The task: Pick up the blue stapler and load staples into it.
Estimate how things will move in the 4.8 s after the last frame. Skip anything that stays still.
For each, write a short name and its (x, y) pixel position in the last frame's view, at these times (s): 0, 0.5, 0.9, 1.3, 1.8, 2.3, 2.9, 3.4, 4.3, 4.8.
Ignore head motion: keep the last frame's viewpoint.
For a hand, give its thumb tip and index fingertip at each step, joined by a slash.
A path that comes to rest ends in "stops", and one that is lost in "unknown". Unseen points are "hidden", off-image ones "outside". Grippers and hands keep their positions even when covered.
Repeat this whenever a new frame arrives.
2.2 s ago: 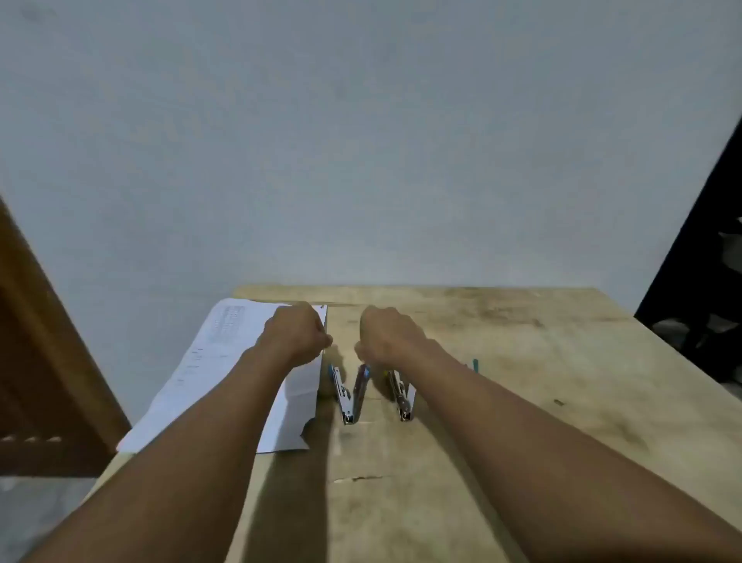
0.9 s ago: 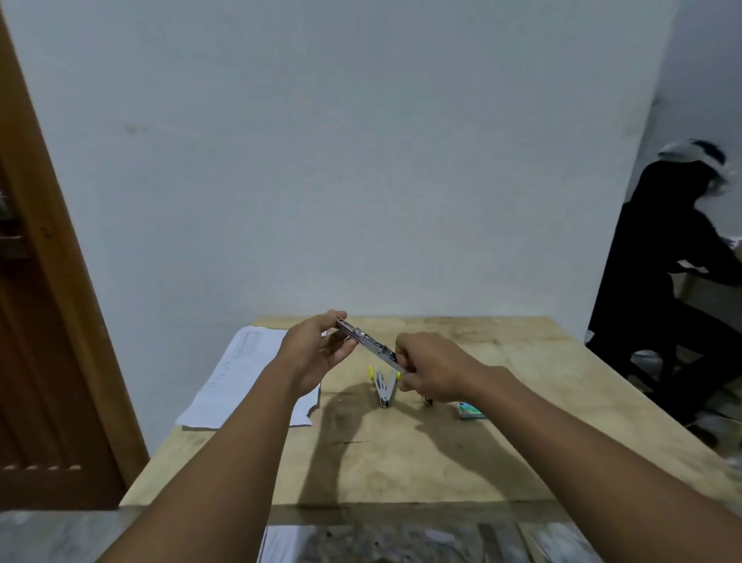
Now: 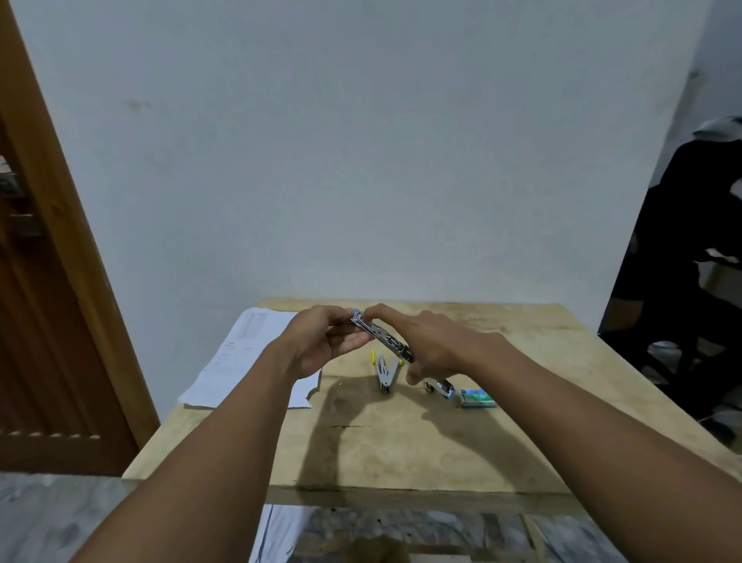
blue stapler: (403, 353) (387, 339) (392, 342) (391, 347) (408, 345) (412, 338) (416, 331) (411, 321) (436, 300) (480, 321)
left hand: (353, 318)/(365, 319) (345, 322)/(354, 323) (349, 324)/(358, 326) (355, 327)/(367, 321) (382, 320)/(380, 320) (386, 311)/(386, 309) (375, 317)/(384, 311) (390, 319)/(383, 303) (406, 346)/(417, 325) (492, 415)/(485, 400)
right hand: (411, 376)/(365, 315) (404, 340)/(399, 337) (403, 344)/(386, 333) (393, 338)/(393, 341) (414, 333)/(421, 335) (422, 334)/(422, 335) (413, 321)/(404, 323) (417, 323)/(409, 321) (429, 304)/(429, 297) (480, 324)/(478, 315)

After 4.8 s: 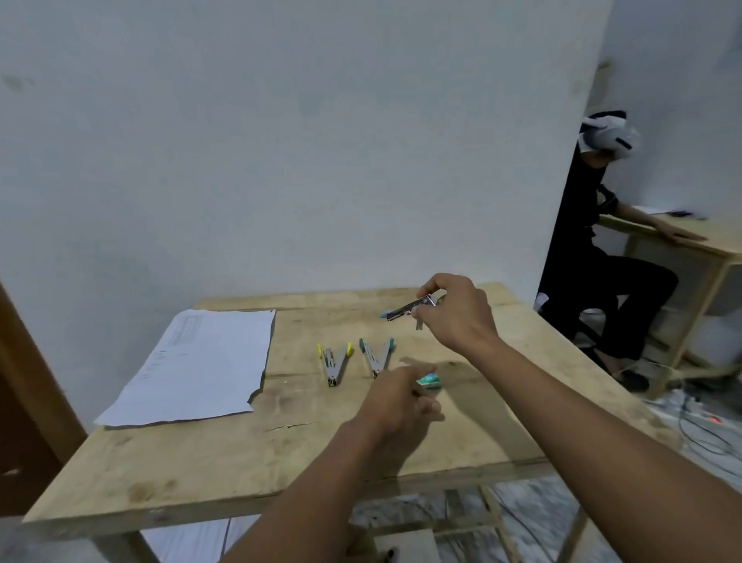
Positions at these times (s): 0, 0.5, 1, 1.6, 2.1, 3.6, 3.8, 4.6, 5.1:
blue stapler: (420, 305) (406, 306) (367, 381) (334, 396) stops
left hand: (436, 396)/(430, 382) (378, 302)/(395, 309) (352, 373)/(356, 376) (409, 378)/(401, 372) (419, 388)/(416, 370) (422, 378)/(409, 377) (421, 364)/(413, 366) (416, 381)/(415, 378) (390, 360)/(394, 366)
right hand: (419, 308)/(417, 299) (398, 311)/(399, 306) (424, 367)/(412, 353) (446, 389)/(428, 376) (442, 380)/(435, 380) (441, 376)/(441, 379) (443, 374)/(441, 378) (437, 395)/(432, 383) (439, 391)/(433, 375)

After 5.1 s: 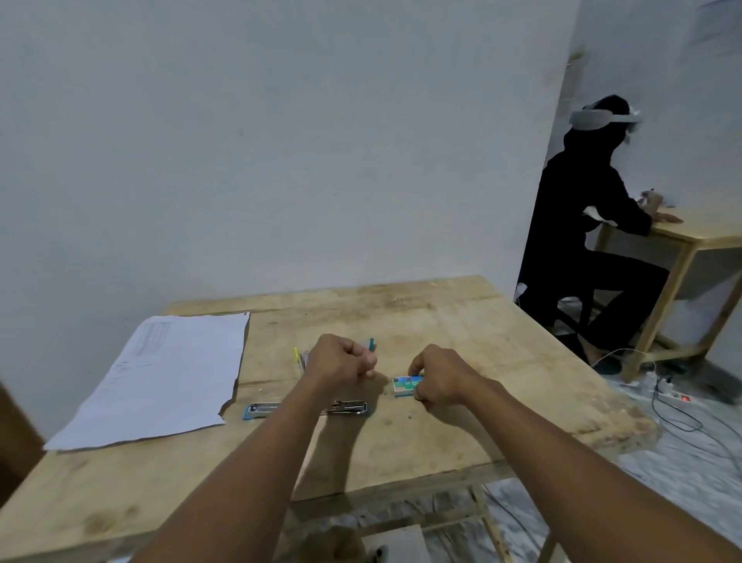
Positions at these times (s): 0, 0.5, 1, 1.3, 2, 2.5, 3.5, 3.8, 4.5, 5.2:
blue stapler: (325, 409) (325, 409) (325, 409) (325, 409) (318, 418) (314, 419) (320, 416) (317, 418) (315, 417) (299, 414)
strip of staples: hidden (346, 360) (336, 357) (338, 363) (333, 401) (332, 404) (324, 390) (324, 402) hidden hidden
left hand: (368, 363)/(371, 368) (340, 372)/(338, 351) (335, 362)/(331, 355) (329, 363)/(326, 363) (324, 410)/(320, 406) (323, 409)/(322, 406) (323, 409)/(326, 403) (322, 409)/(326, 403) (320, 410)/(321, 395) (302, 386)/(287, 334)
right hand: (419, 392)/(412, 375) (396, 360)/(386, 346) (336, 357)/(338, 354) (339, 362)/(344, 363) (340, 398)/(339, 398) (339, 401)/(336, 400) (330, 386)/(328, 388) (328, 391)/(328, 396) (338, 405)/(325, 397) (345, 411)/(337, 376)

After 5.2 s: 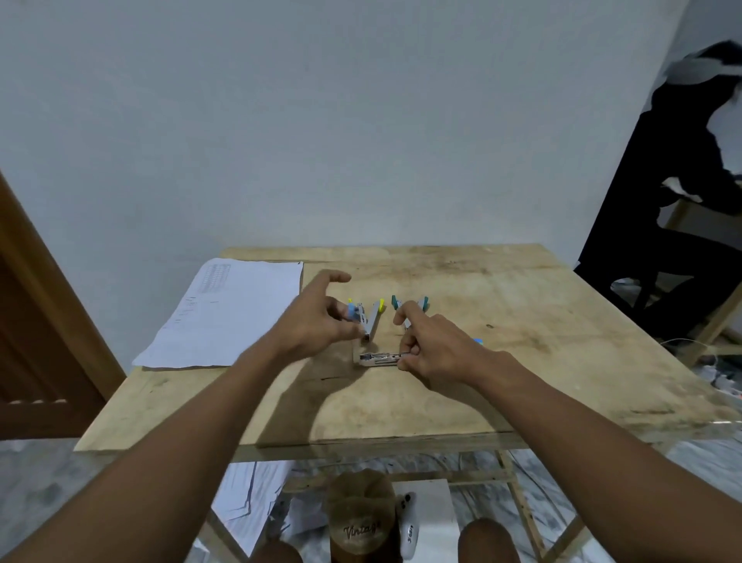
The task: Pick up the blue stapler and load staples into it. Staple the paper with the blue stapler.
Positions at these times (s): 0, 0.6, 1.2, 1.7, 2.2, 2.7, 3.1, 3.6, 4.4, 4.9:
blue stapler: (373, 354) (391, 348) (369, 321) (330, 303) (302, 287) (292, 279) (303, 271) (335, 231) (334, 234) (325, 215)
white sheet of paper: (228, 312) (228, 312) (228, 312) (228, 312) (228, 312) (244, 313) (236, 293) (231, 259) (200, 257) (208, 216)
left hand: (364, 332)/(351, 281) (381, 359)/(376, 355) (358, 320)/(375, 330) (324, 313)/(333, 314) (216, 296)/(222, 296) (189, 296)/(178, 294) (177, 283)/(184, 287) (156, 258)/(166, 245) (105, 195)/(123, 187) (166, 206)/(199, 208)
right hand: (402, 362)/(396, 327) (412, 353)/(403, 322) (382, 315)/(382, 307) (332, 289)/(332, 289) (299, 279)/(299, 288) (287, 294)/(301, 284) (284, 289)/(297, 284) (303, 239)/(307, 232) (289, 251)/(298, 249) (283, 216)/(288, 215)

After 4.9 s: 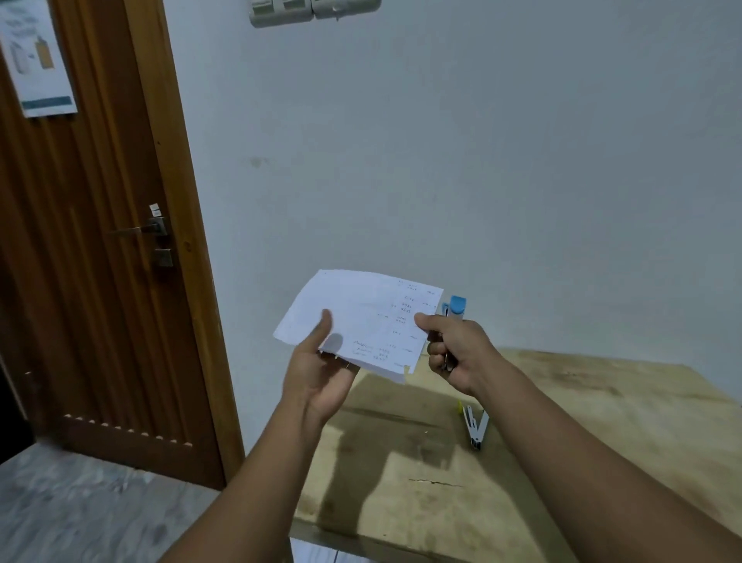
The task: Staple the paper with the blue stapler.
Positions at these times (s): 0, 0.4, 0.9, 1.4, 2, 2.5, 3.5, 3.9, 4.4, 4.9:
blue stapler: (451, 325) (452, 334) (437, 363) (426, 362) (416, 364) (422, 375) (430, 382) (428, 386) (430, 382) (387, 385)
white sheet of paper: (362, 320) (364, 303) (342, 290) (354, 300) (354, 303) (363, 307) (372, 305) (370, 307) (337, 319) (324, 378)
left hand: (336, 312)/(352, 312) (363, 311)/(367, 308) (343, 308)/(344, 305) (349, 312)/(343, 305) (349, 316)/(343, 306) (359, 319)/(357, 308) (367, 318)/(368, 308) (365, 320)/(367, 311) (338, 336)/(339, 327) (305, 380)/(300, 381)
right hand: (415, 322)/(418, 322) (410, 339)/(411, 335) (401, 378)/(420, 360) (405, 388)/(423, 361) (396, 387)/(419, 360) (401, 334)/(398, 365) (400, 350)/(400, 363) (397, 353)/(397, 364) (389, 361)/(396, 370) (351, 397)/(372, 396)

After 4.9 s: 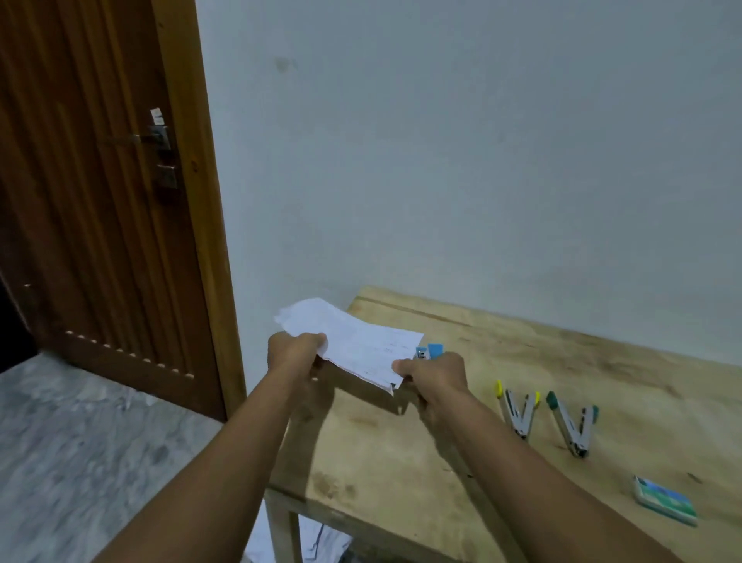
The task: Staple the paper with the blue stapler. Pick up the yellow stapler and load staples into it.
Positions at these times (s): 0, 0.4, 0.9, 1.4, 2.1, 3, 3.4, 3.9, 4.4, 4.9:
blue stapler: (428, 360) (423, 356) (433, 356) (465, 398) (472, 413) stops
yellow stapler: (518, 411) (518, 411) (518, 411) (518, 411) (513, 422) (521, 390) (546, 365) (547, 392) (560, 412) (561, 419)
white sheet of paper: (354, 342) (370, 352) (379, 352) (380, 359) stops
left hand: (327, 339)/(320, 339) (329, 354)/(308, 334) (338, 360)/(314, 336) (424, 382)/(427, 375) (456, 386)/(454, 374) (516, 361)/(517, 390) (488, 341)/(500, 345) (483, 323)/(511, 345) (511, 332)/(535, 362) (519, 341)/(532, 372)
right hand: (381, 367)/(402, 366) (421, 366)/(432, 359) (416, 370)/(431, 370) (455, 381)/(469, 384) (495, 375)/(494, 380) (547, 365)/(548, 359) (566, 375)/(566, 373) (550, 418)/(541, 361) (559, 437)/(527, 331) (561, 442)/(536, 374)

